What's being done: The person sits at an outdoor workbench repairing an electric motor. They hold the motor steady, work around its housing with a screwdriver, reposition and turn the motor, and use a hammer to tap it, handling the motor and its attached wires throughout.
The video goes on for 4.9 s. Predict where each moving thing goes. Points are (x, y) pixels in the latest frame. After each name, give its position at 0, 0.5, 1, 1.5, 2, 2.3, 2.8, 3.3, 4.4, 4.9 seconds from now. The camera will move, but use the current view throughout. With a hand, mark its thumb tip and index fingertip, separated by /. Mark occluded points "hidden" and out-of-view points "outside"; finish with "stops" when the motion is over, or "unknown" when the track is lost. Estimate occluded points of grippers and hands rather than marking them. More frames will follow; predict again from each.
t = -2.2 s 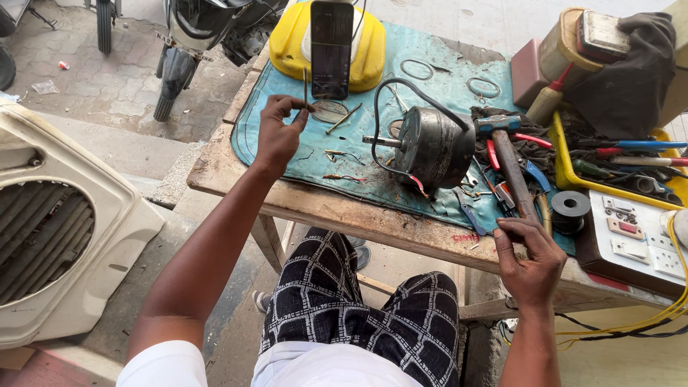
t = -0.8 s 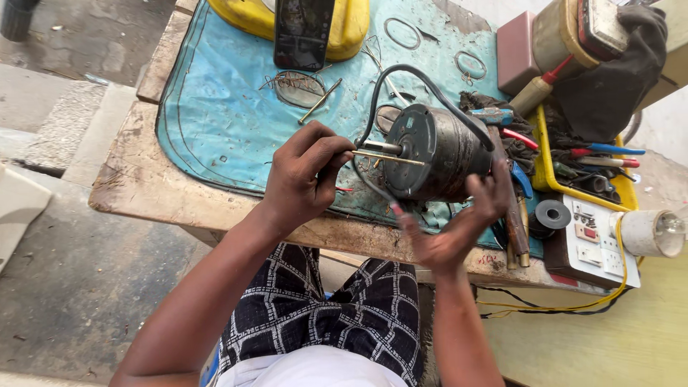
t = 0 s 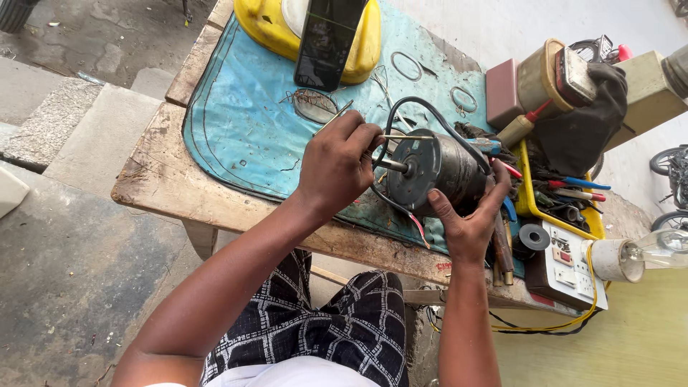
dark electric motor with attached cable: (439, 174) (441, 182) (441, 181) (443, 182) (440, 181) (439, 179) (436, 177) (438, 179) (363, 156) (359, 155)
left hand: (377, 142)/(375, 138) (374, 152)/(379, 143) (378, 139)/(380, 135) (390, 136)/(387, 128) (383, 128)/(368, 129) (379, 132)/(374, 128) (374, 132)/(376, 129) (388, 137)/(395, 126) (319, 100)/(319, 104) (322, 74)/(308, 108)
right hand: (431, 193)/(493, 159) (425, 207)/(493, 171) (421, 206)/(489, 169) (417, 206)/(484, 166) (409, 202)/(475, 166) (407, 200)/(473, 164) (406, 200)/(469, 164) (401, 200)/(466, 162) (362, 204)/(424, 184) (363, 204)/(421, 181)

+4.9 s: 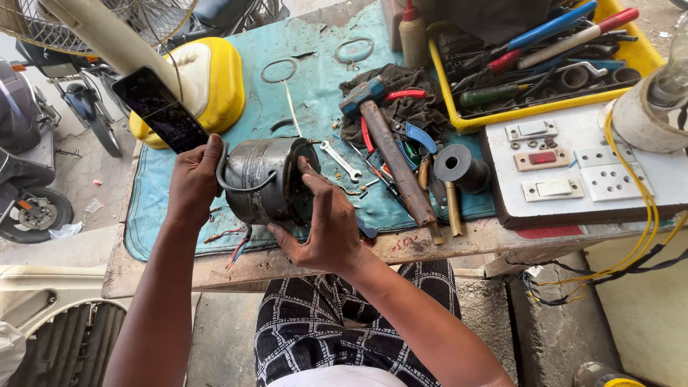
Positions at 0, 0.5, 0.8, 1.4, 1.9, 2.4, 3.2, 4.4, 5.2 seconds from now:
dark electric motor with attached cable: (269, 181) (271, 176) (271, 176) (288, 176) (307, 173) (307, 178) (316, 177) (331, 180) (349, 179)
hammer with blue head: (393, 156) (393, 156) (393, 156) (393, 156) (436, 123) (495, 54) (341, 63) (268, 26) (295, 52)
white cable tie: (292, 109) (292, 109) (292, 109) (292, 109) (383, 98) (323, 115) stops
left hand: (215, 138)/(228, 166) (221, 137)/(230, 144) (207, 138)/(239, 140) (305, 200)/(250, 135) (320, 210)/(275, 133) (331, 213)/(261, 143) (348, 209)/(285, 177) (355, 221)/(299, 184) (373, 221)/(320, 192)
right hand: (276, 224)/(305, 177) (277, 219)/(308, 175) (268, 223)/(300, 182) (375, 135)/(374, 105) (417, 113)/(444, 91) (477, 25)/(484, 24) (361, 66)/(360, 48) (302, 62)/(297, 55) (324, 76)/(313, 63)

